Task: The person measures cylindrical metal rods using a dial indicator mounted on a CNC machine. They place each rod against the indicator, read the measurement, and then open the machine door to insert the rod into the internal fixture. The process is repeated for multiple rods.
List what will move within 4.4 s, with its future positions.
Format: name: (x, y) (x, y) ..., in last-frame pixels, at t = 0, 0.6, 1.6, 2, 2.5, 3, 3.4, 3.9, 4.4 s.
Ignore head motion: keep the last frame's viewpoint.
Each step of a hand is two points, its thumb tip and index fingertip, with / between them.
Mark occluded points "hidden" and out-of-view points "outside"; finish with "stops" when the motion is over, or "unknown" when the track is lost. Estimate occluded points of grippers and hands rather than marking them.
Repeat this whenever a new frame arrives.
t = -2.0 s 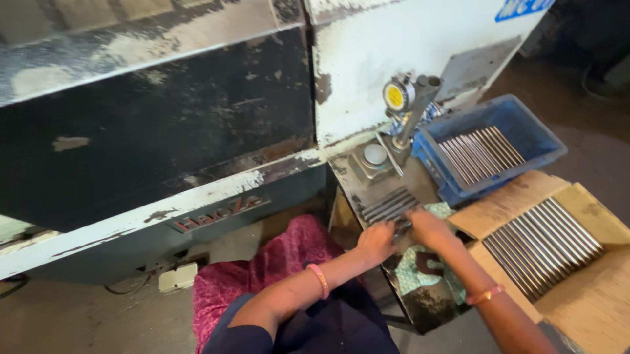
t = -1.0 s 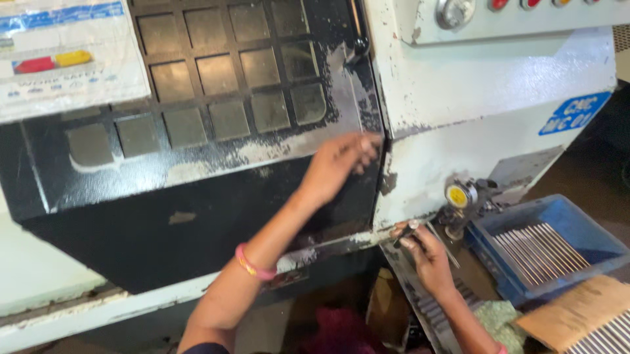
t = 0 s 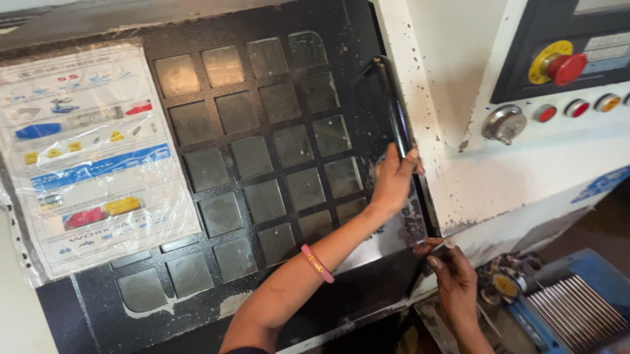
black sliding machine door with grid window: (224, 216) (222, 222) (215, 224) (200, 234) (194, 252) (190, 253) (193, 255) (195, 253) (200, 259)
cylindrical steel rod: (434, 251) (444, 306) (376, 184) hidden hidden hidden hidden hidden hidden
cylindrical steel rod: hidden hidden (347, 106) (347, 106) (341, 108) (351, 108) (357, 109) (358, 117) (343, 124)
left hand: (414, 149)/(414, 151) (398, 160)/(391, 155) (345, 179)/(334, 180) (339, 194)/(325, 193) (333, 206)/(318, 205) (334, 214)/(318, 212) (338, 216)/(323, 213) (340, 213)/(324, 210) (346, 211)/(328, 210)
right hand: (431, 259)/(432, 241) (454, 309)/(442, 297) (378, 161)/(376, 169) (340, 111)/(333, 117) (330, 104)/(323, 106) (361, 104)/(346, 108) (365, 100)/(350, 109) (355, 95)/(344, 112) (335, 100)/(326, 114)

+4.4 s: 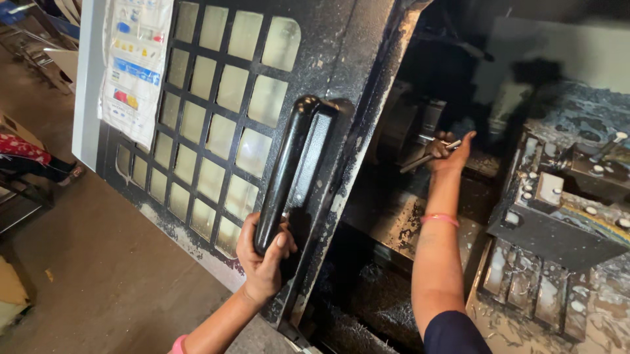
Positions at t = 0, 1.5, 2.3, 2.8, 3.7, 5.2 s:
black sliding machine door with grid window: (187, 169) (212, 185) (215, 180) (194, 171) (206, 158) (259, 129)
cylindrical steel rod: hidden (445, 141) (449, 140) (449, 140) (457, 140) (477, 144)
cylindrical steel rod: (431, 156) (417, 197) (416, 196) (419, 194) hidden outside
left hand: (284, 232)/(278, 217) (304, 223)/(296, 206) (309, 228)/(299, 210) (303, 231)/(296, 214) (310, 244)/(300, 224) (351, 260)/(339, 235)
right hand: (486, 125)/(456, 133) (418, 154)/(477, 135) (422, 154)/(480, 133) (420, 155)/(477, 140) (431, 154)/(484, 141) (597, 136)/(600, 135)

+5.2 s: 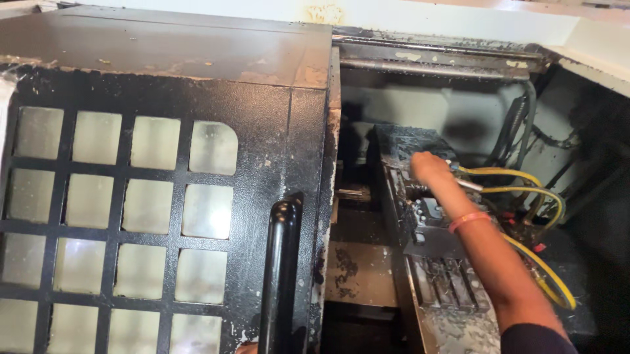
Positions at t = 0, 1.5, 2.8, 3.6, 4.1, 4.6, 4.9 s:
black sliding machine door with grid window: (128, 241) (116, 255) (164, 282) (73, 345) outside outside outside
cylindrical steel rod: (458, 181) (413, 164) outside outside outside outside outside
left hand: (289, 347)/(266, 325) (305, 348)/(280, 324) (293, 323)/(272, 302) (345, 341)/(322, 297) outside/(338, 304) (355, 341)/(318, 276) (346, 343)/(303, 282)
right hand: (416, 168)/(417, 167) (403, 166)/(407, 167) outside outside outside outside outside

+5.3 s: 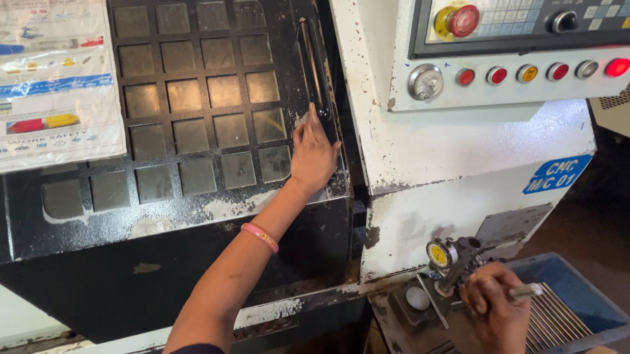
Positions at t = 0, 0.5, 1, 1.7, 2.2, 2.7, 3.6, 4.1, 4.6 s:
black sliding machine door with grid window: (153, 146) (151, 142) (152, 141) (198, 228) stops
cylindrical steel rod: (519, 293) (467, 285) (408, 301) (402, 284) (366, 305) (391, 295) (360, 320) (371, 333) (431, 305)
left hand: (339, 144)/(308, 108) (338, 144)/(310, 108) (332, 149)/(310, 110) (378, 289)/(377, 263) (361, 316)/(362, 302) (307, 283)/(328, 254) (314, 304)/(352, 267) (337, 313)/(363, 285) (315, 216)/(305, 178)
right hand: (471, 279)/(473, 280) (451, 284)/(451, 281) (394, 305)/(399, 300) (389, 289)/(393, 279) (361, 307)/(355, 288) (363, 300)/(361, 290) (354, 319)/(352, 305) (371, 332)/(366, 312) (413, 312)/(419, 303)

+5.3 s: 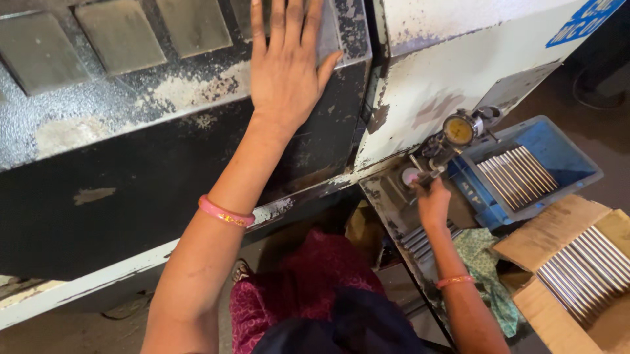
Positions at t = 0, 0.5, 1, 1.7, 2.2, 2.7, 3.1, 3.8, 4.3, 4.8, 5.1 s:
cylindrical steel rod: (429, 177) (430, 162) (435, 162) stops
left hand: (341, 51)/outside (337, 75)/outside (339, 73)/(317, 4) (318, 90)/(309, 35) (313, 92)/(305, 39) (310, 93)/(299, 40) (313, 92)/(304, 41) stops
right hand: (415, 181)/(421, 173) (412, 173)/(421, 164) (416, 171)/(424, 165) stops

